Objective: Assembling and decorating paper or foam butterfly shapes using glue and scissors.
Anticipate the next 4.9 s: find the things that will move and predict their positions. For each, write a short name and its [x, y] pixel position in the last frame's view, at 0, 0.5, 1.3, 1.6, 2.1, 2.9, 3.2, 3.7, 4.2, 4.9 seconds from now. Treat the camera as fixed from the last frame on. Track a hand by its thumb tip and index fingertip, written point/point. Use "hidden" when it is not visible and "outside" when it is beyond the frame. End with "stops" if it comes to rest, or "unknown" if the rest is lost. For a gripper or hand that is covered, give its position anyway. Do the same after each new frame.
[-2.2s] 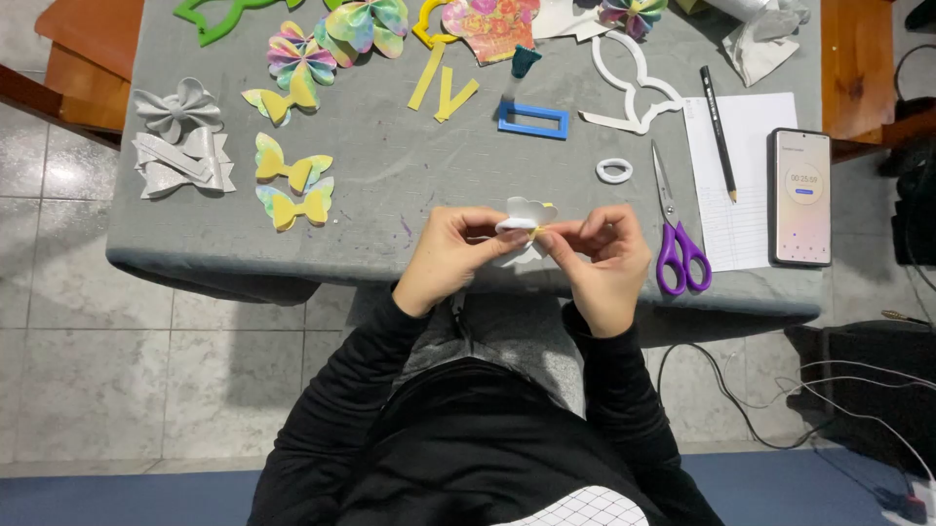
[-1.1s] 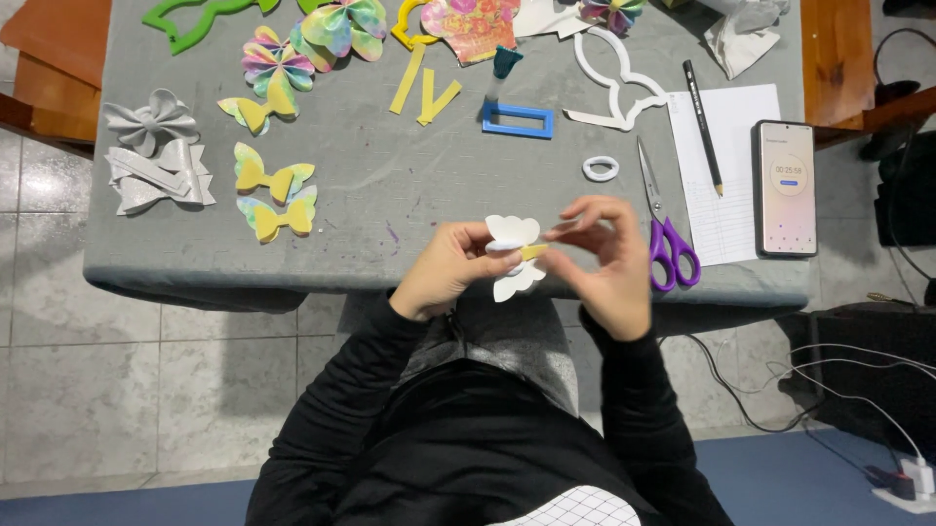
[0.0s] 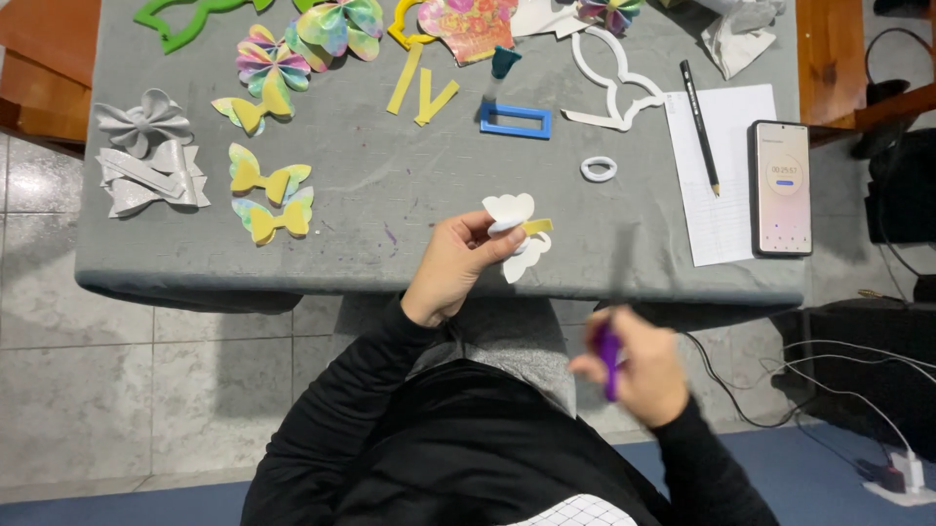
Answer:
butterfly bow with yellow band and white elastic: [516, 235] [523, 241] [529, 246] [530, 244] [532, 241] [533, 239] [534, 238] [521, 233] [497, 249] [497, 255]
purple-handled scissors: [613, 324] [551, 315] [548, 299] [547, 298] [548, 294] [549, 291] [550, 290] [572, 276] [632, 248] [635, 247]
left hand: [533, 233]/[529, 213] [540, 243]/[532, 230] [546, 252]/[539, 236] [545, 252]/[540, 236] [547, 247]/[542, 232] [549, 246]/[544, 231] [549, 246]/[544, 231] [534, 234]/[530, 222] [504, 260]/[503, 236] [522, 276]/[511, 252]
right hand: [563, 366]/[589, 339] [518, 363]/[535, 334] [509, 340]/[527, 318] [510, 336]/[530, 317] [510, 330]/[531, 316] [511, 325]/[534, 317] [511, 323]/[535, 317] [534, 302]/[557, 307] [649, 292]/[649, 247] [521, 260]/[524, 259]

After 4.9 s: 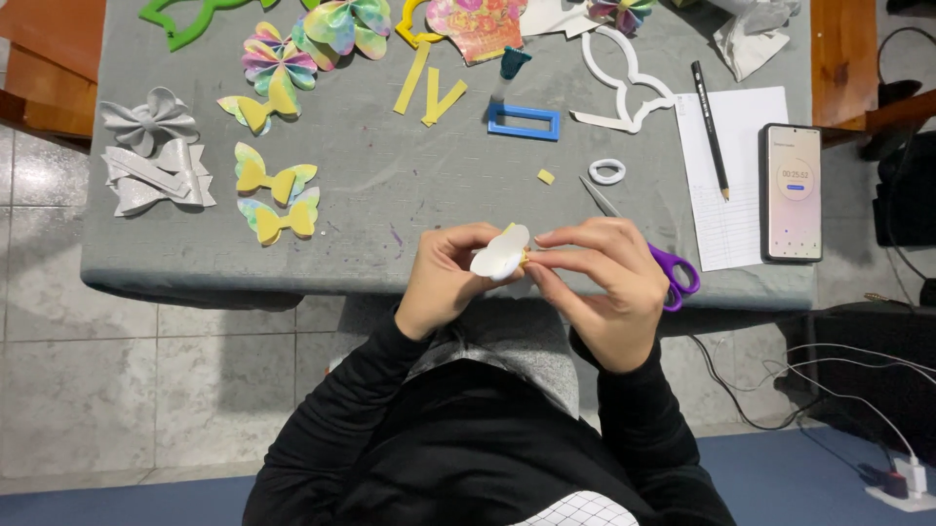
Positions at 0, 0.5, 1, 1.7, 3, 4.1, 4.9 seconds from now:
butterfly bow with yellow band and white elastic: [505, 254] [505, 260] [496, 252] [497, 275] [509, 302] [519, 311] [520, 308]
teal glue tube: [512, 67] [512, 67] [512, 67] [512, 67] [585, 266] [577, 278] [582, 277]
left hand: [529, 276]/[518, 251] [531, 278]/[525, 256] [517, 265]/[505, 244] [493, 266]/[495, 253] [503, 309]/[512, 295] [511, 322]/[525, 311] [518, 320]/[525, 308]
right hand: [529, 260]/[532, 259] [532, 258]/[534, 260] [549, 186]/[553, 172] [593, 135]/[594, 117] [610, 259]/[598, 252] [592, 270]/[579, 270] [602, 268]/[587, 268]

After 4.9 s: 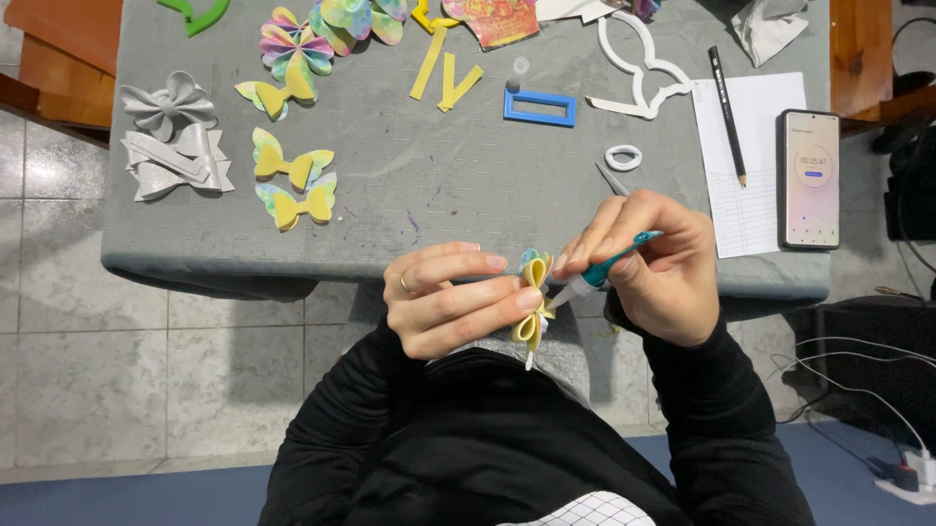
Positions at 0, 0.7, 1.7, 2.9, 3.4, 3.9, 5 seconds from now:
butterfly bow with yellow band and white elastic: [532, 302] [536, 305] [538, 307] [454, 219] [462, 212] [485, 223] [496, 258]
teal glue tube: [598, 270] [611, 278] [611, 268] [539, 29] [525, 43] [521, 52] [521, 52]
left hand: [530, 314]/[537, 302] [529, 314]/[541, 302] [532, 314]/[543, 306] [469, 225]/[460, 219] [476, 218]/[472, 202] [506, 228]/[500, 210] [521, 268]/[507, 247]
right hand: [617, 261]/[601, 262] [630, 272]/[613, 268] [629, 258]/[612, 259] [540, 25]/[541, 21] [522, 52]/[530, 21] [519, 237]/[520, 175] [506, 255]/[531, 234]

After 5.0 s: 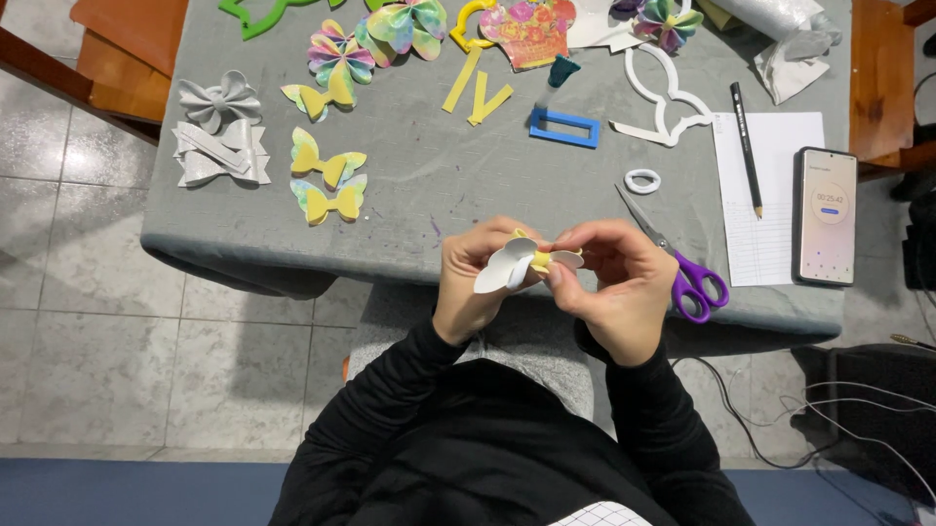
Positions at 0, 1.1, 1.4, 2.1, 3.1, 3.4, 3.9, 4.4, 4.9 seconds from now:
butterfly bow with yellow band and white elastic: [526, 263] [521, 249] [521, 246] [519, 256] [512, 234] [497, 213] stops
purple-handled scissors: [677, 262] [677, 262] [677, 262] [677, 262] [677, 262] [677, 262] [685, 241] [720, 226] [695, 237]
left hand: [550, 274]/[537, 254] [556, 258]/[547, 249] [552, 253]/[546, 245] [552, 265]/[549, 245] [537, 241]/[544, 238] [525, 218]/[524, 214] [518, 224]/[514, 219] stops
right hand: [536, 261]/[561, 243] [536, 256]/[561, 243] [544, 250]/[576, 239] [539, 268]/[575, 266] [583, 290]/[615, 279] [601, 245]/[616, 244] [663, 259]/[679, 237] [704, 231]/[719, 223] [641, 197]/[647, 190]

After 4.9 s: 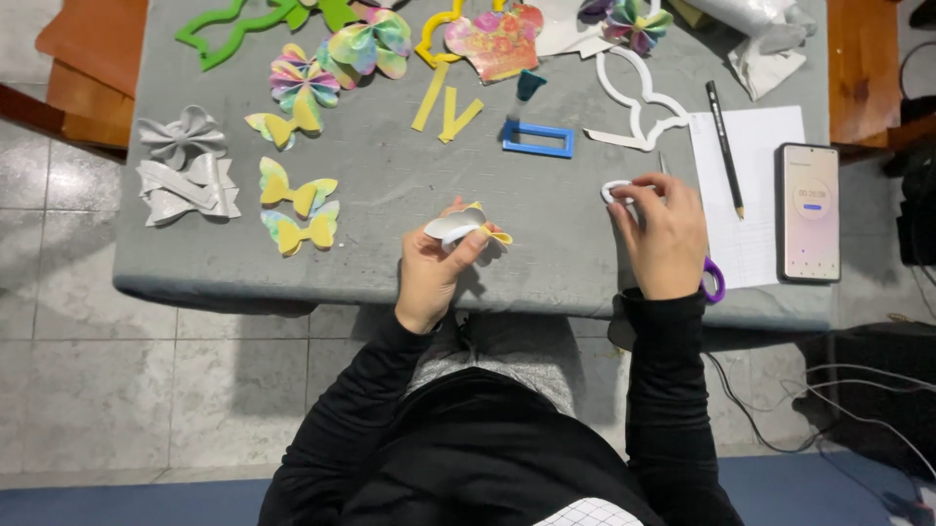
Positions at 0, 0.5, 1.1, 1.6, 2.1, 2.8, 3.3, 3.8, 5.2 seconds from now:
butterfly bow with yellow band and white elastic: [467, 226] [466, 236] [448, 327] [452, 333] [438, 303] [473, 278] [503, 326] [469, 328] [394, 319]
white elastic hair tie: [617, 191] [577, 187] stops
yellow pastel butterfly bow: [300, 229] [300, 229] [291, 234] [281, 206] [603, 223] [539, 233] [527, 230] stops
left hand: [491, 238]/[487, 232] [495, 245]/[495, 240] [473, 341]/[470, 332] [478, 349]/[476, 340] [460, 311]/[469, 316] [498, 289]/[500, 286] [527, 351]/[525, 335] [493, 348]/[494, 336] [412, 332]/[432, 320]
right hand: [614, 203]/[619, 195] [547, 180]/[554, 173] [318, 220]/[338, 205] [325, 205]/[327, 197] [622, 214]/[629, 212] [549, 248]/[546, 212] [390, 236]/[392, 226] [326, 241]/[338, 237] [455, 245]/[448, 218]

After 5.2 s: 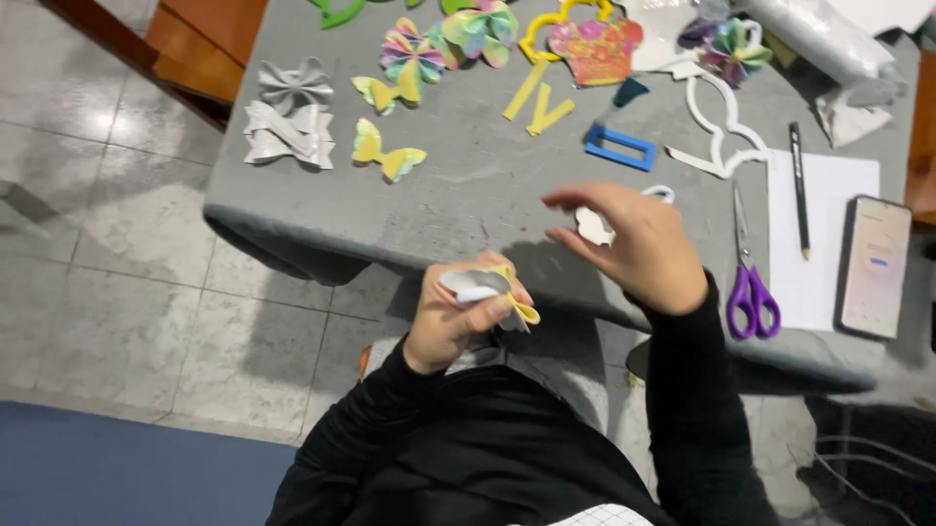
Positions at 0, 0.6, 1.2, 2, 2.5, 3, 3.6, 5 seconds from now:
butterfly bow with yellow band and white elastic: [488, 289] [439, 313] [447, 308] [435, 366] [408, 368] [465, 290] [565, 209] [580, 228]
yellow pastel butterfly bow: [386, 153] [386, 153] [385, 147] [289, 185] [261, 187] [278, 179] stops
yellow pastel butterfly bow: [388, 89] [376, 95] [382, 140] [285, 180] [259, 181] [278, 173] stops
left hand: [509, 304]/[522, 298] [461, 323]/[472, 322] [469, 319]/[478, 317] [463, 384]/[470, 374] [432, 382]/[442, 376] [490, 308]/[497, 300] [596, 230]/[588, 219] [592, 249]/[587, 223]
right hand: [551, 232]/[551, 204] [382, 82]/[387, 82] [386, 157]/[404, 149] [298, 200]/[317, 185] [272, 211]/[284, 162] [522, 210]/[528, 190] [667, 222]/[674, 223] [580, 215]/[588, 205]

